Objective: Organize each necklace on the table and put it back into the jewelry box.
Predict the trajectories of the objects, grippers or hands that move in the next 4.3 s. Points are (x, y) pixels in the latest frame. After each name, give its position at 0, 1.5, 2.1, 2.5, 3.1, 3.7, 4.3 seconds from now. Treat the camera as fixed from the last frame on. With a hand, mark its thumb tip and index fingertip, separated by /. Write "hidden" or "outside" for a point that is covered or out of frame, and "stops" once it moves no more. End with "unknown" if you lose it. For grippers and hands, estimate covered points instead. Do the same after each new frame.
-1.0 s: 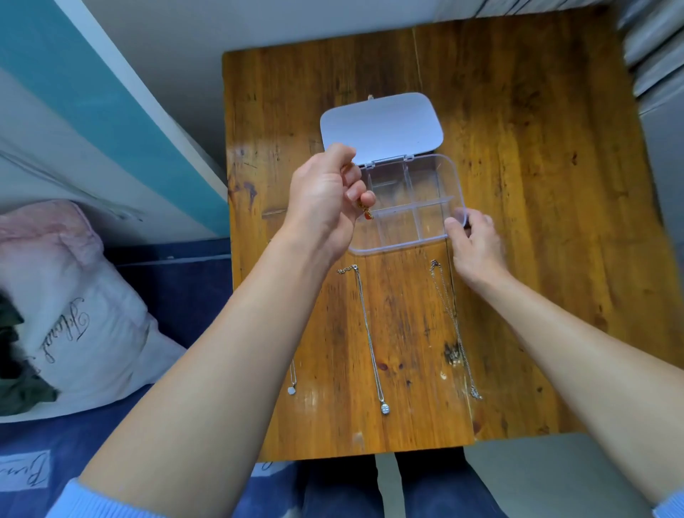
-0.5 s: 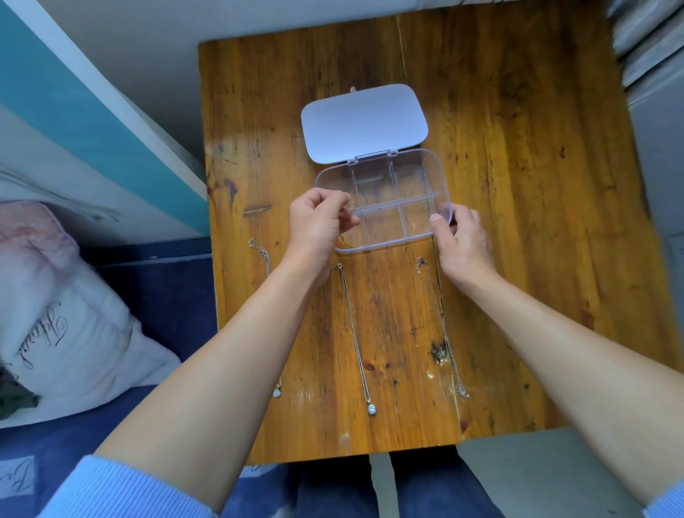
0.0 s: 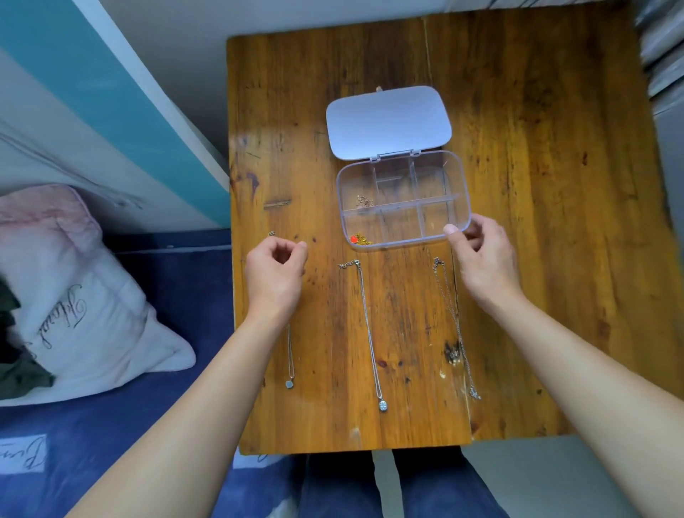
silver chain necklace: (458, 329) (416, 170) (403, 192) stops
silver necklace with oval pendant: (370, 333) (370, 333) (370, 333) (370, 342) (382, 217) (400, 226) (397, 230)
left hand: (302, 239)/(304, 251) (352, 223)/(344, 237) (378, 293)/(348, 306) (361, 312)/(362, 308) (377, 191)/(383, 195) (400, 192)/(408, 193) (307, 249)/(296, 256)
right hand: (450, 224)/(468, 215) (424, 139)/(416, 136) (481, 194)/(488, 195) (477, 200)/(462, 223) (477, 199)/(462, 220) (476, 201)/(463, 226) (476, 203)/(465, 229)

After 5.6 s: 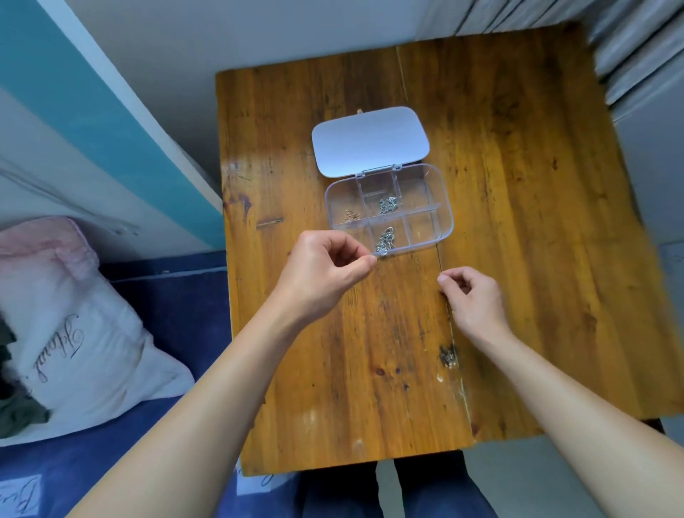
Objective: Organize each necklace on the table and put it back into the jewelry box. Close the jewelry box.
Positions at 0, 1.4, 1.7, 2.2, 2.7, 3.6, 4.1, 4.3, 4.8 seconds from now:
thin silver necklace with round pendant: (408, 267) (332, 288) (448, 250) (623, 254) (625, 266) (605, 304) stops
white hinged jewelry box lid: (370, 142) (370, 142) (370, 142) (370, 142) (370, 142) (370, 142) (378, 124) (397, 141) (391, 217)
left hand: (374, 259)/(367, 268) (273, 278)/(282, 270) (368, 211)/(378, 209) (564, 175)/(581, 178) (585, 192)/(585, 189) (322, 235)/(314, 238) (338, 238)/(333, 240) (336, 239)/(334, 240) (316, 228)/(337, 242)
right hand: (441, 276)/(438, 281) (404, 296)/(410, 301) (495, 290)/(497, 289) (608, 332)/(613, 334) (615, 337)/(624, 345) (427, 140)/(435, 139) (429, 131)/(431, 123) (447, 147)/(446, 141) (461, 221)/(446, 200)

